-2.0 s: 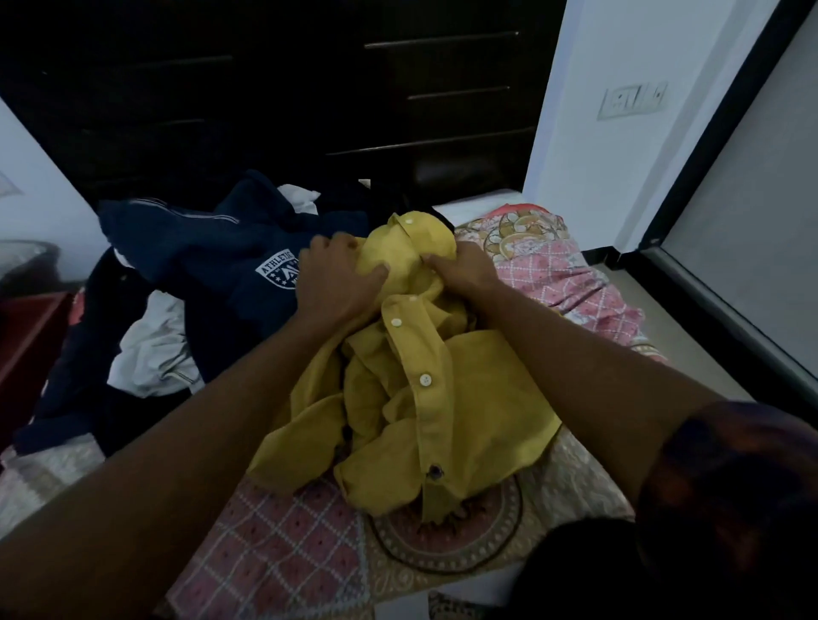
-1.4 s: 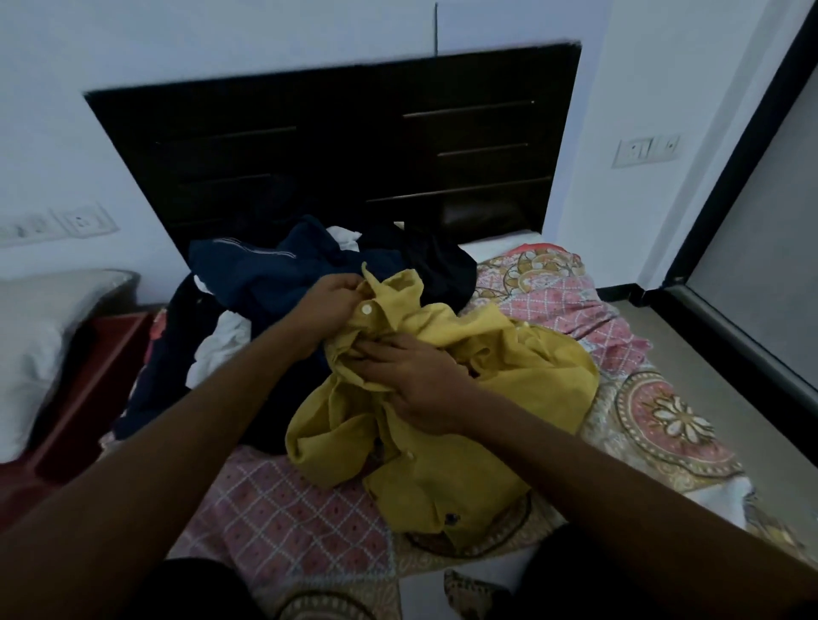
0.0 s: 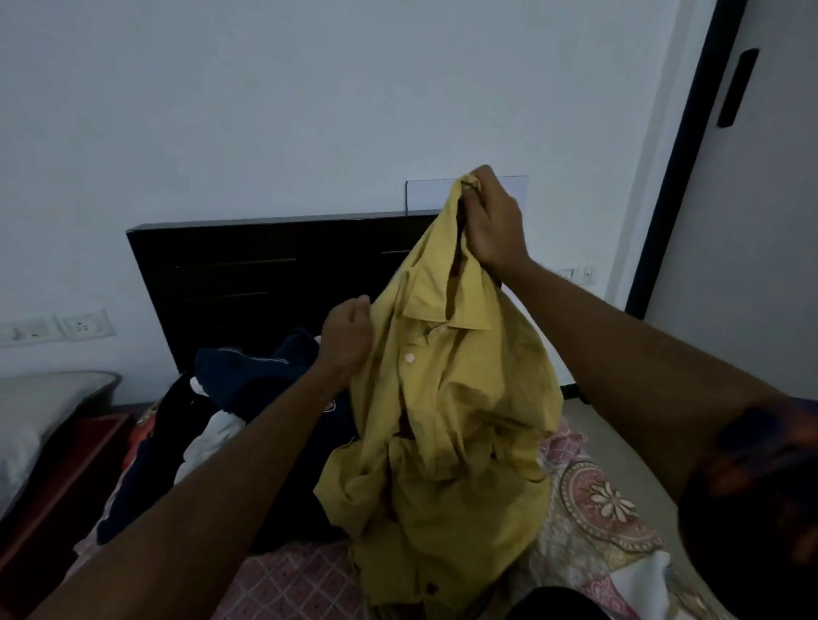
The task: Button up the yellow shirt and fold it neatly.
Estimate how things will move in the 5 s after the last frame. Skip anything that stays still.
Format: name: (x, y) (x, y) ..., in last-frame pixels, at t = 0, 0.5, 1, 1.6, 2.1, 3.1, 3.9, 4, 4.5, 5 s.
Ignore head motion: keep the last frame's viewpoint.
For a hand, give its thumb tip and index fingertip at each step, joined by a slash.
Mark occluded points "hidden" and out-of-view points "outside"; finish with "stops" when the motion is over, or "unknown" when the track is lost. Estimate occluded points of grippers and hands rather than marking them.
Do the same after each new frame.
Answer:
yellow button-up shirt: (447, 422) (398, 427) (381, 404) (421, 441) (365, 436) (263, 333) (307, 456) (301, 461) (306, 466) (318, 462)
left hand: (367, 297)/(376, 325) (281, 263)/(281, 261) (164, 246)/(165, 259) (373, 407)/(356, 400) (171, 299)/(174, 299) outside (250, 379)/(220, 368) (253, 370)/(232, 352) (335, 382)/(320, 359) (393, 403)/(381, 373)
right hand: (468, 187)/(464, 205) (440, 337)/(420, 314) (458, 259)/(465, 205) (408, 220)/(437, 251) (468, 287)/(472, 293) (544, 176)/(509, 171) (388, 377)/(401, 371) (408, 380)/(420, 374) (477, 400)/(487, 395) (501, 349)/(505, 345)

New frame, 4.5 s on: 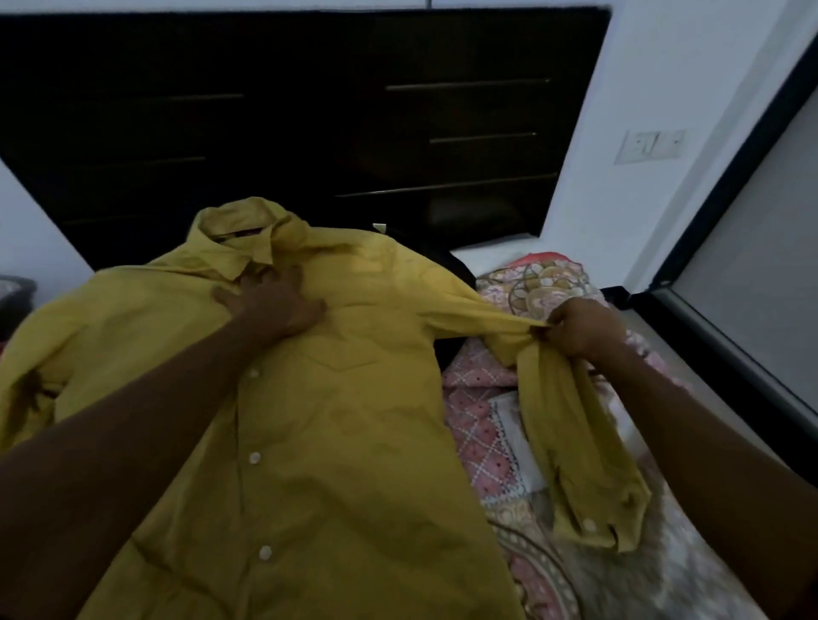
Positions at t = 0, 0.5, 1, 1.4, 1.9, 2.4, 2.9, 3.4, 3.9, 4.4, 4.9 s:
yellow button-up shirt: (288, 428) (303, 433) (313, 422) (305, 379) (306, 383) (302, 383) (298, 391) (316, 417) (306, 404) (260, 469) (254, 481)
left hand: (322, 307)/(297, 269) (412, 340)/(392, 291) (411, 300)/(419, 275) (398, 273)/(381, 235) (376, 250)/(382, 231) (388, 256)/(382, 250) (376, 176)/(378, 186) (440, 313)/(425, 277) (326, 175)/(356, 197) (201, 409)/(206, 356) (64, 499)/outside
right hand: (534, 331)/(546, 322) (601, 261)/(600, 252) (517, 334)/(507, 295) (493, 319)/(482, 306) (481, 330)/(468, 325) (467, 340)/(461, 334) (492, 318)/(488, 307) (603, 291)/(604, 319) (451, 187)/(444, 153) (253, 350)/(255, 338) (159, 408)/(165, 374)

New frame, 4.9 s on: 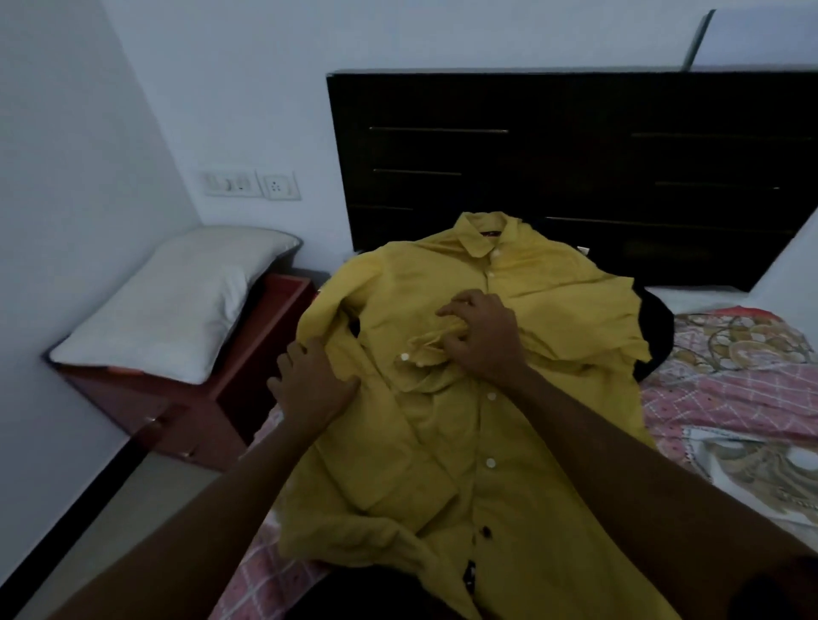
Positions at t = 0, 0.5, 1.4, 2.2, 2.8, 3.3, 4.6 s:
yellow button-up shirt: (479, 409) (476, 411) (480, 419) (473, 427) (477, 422) (471, 423) (402, 387)
left hand: (363, 376)/(320, 347) (322, 296)/(326, 309) (507, 319)/(491, 292) (648, 513)/(613, 464) (683, 535)/(662, 462) (592, 483)/(638, 482) (415, 306)/(412, 278)
right hand: (444, 334)/(439, 316) (318, 412)/(348, 361) (601, 373)/(597, 352) (617, 328)/(626, 336) (616, 316)/(620, 330) (623, 259)/(621, 257) (402, 279)/(401, 250)

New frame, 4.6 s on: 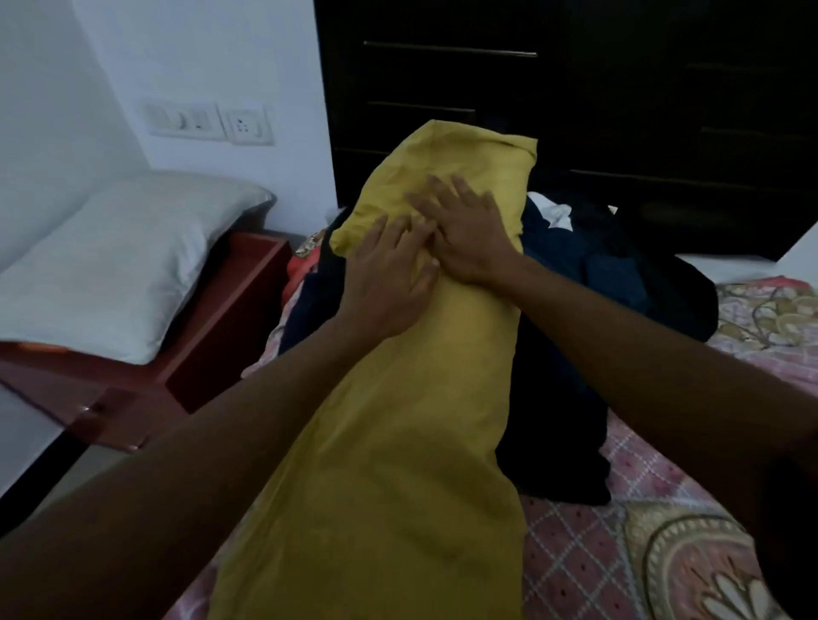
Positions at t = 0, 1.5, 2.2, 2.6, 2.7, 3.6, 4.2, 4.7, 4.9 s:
yellow button-up shirt: (415, 364) (430, 401) (436, 434) (427, 419) (431, 407) outside (475, 508) (480, 539) (475, 507)
left hand: (439, 259)/(431, 224) (373, 529)/(325, 434) (239, 567)/(322, 510) (212, 586)/(302, 511) (203, 575)/(275, 537) unknown
right hand: (417, 226)/(413, 191) (437, 578)/(402, 493) outside outside outside/(447, 614) outside (513, 327)/(507, 350) (490, 512)/(489, 425) (541, 473)/(521, 419)

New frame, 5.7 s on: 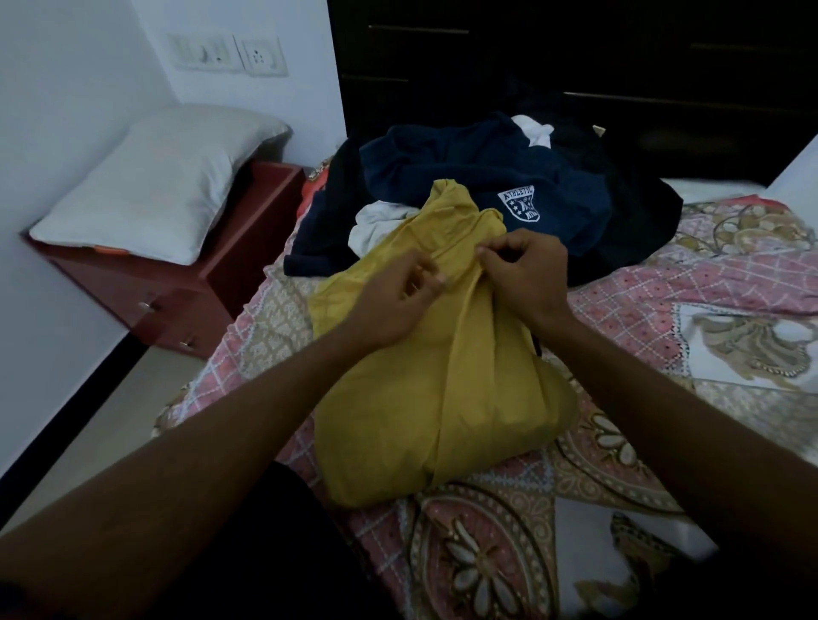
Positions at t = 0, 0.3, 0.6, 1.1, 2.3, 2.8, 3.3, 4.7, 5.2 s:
yellow button-up shirt: (435, 364) (435, 361) (433, 361) (430, 356) (424, 362) (428, 365) (423, 366) (430, 396) (438, 353)
left hand: (443, 277)/(434, 271) (446, 272)/(451, 281) (419, 281)/(412, 265) (356, 259)/(346, 278) (389, 451)/(337, 461) (323, 465)/(318, 486) (413, 353)/(391, 316) (328, 375)/(366, 377) (371, 280)/(371, 258)
right hand: (482, 248)/(479, 245) (430, 249)/(413, 230) (457, 251)/(459, 206) (505, 204)/(509, 225) (512, 350)/(534, 372) (523, 344)/(542, 363) (442, 347)/(431, 319) (535, 395)/(481, 355) (528, 289)/(541, 262)

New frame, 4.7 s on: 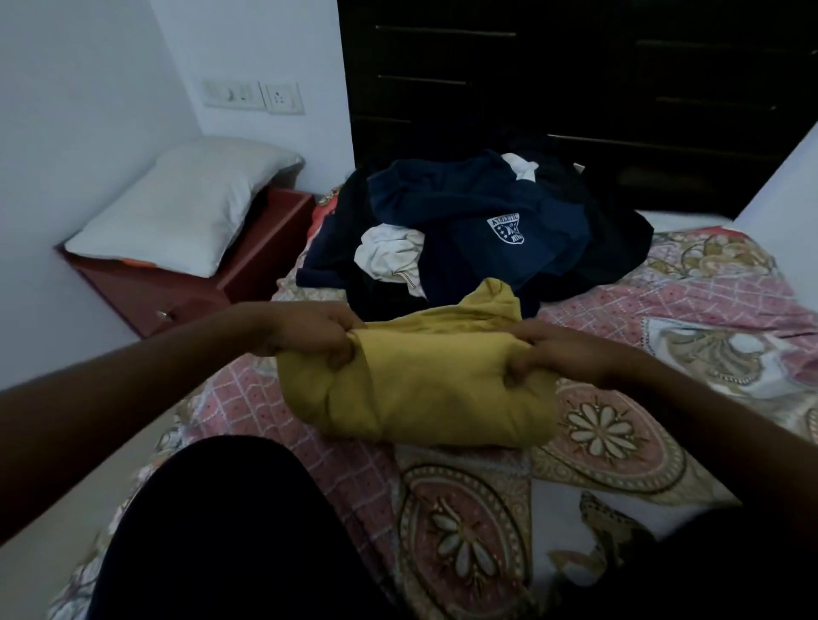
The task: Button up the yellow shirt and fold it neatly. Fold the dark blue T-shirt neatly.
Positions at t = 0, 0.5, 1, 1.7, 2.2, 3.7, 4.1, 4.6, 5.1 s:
yellow button-up shirt: (422, 377) (431, 354) (435, 360) (435, 359) (623, 239) (756, 300) (733, 299) stops
dark blue T-shirt with white crest: (479, 224) (479, 224) (479, 224) (479, 224) (479, 224) (476, 217) (477, 200) (551, 258) (515, 344)
left hand: (337, 362)/(369, 369) (375, 289)/(375, 271) (428, 350)/(406, 302) (432, 429)/(450, 333) (606, 310)/(668, 246) (533, 282)/(523, 249) (507, 219)/(510, 218) (649, 337)/(662, 345) (455, 319)/(427, 310)
right hand: (509, 380)/(467, 351) (510, 300)/(522, 277) (460, 353)/(470, 307) (476, 340)/(483, 343) (722, 245)/(701, 231) (617, 281)/(618, 259) (537, 250)/(536, 242) (571, 205)/(544, 234) (507, 300)/(510, 290)

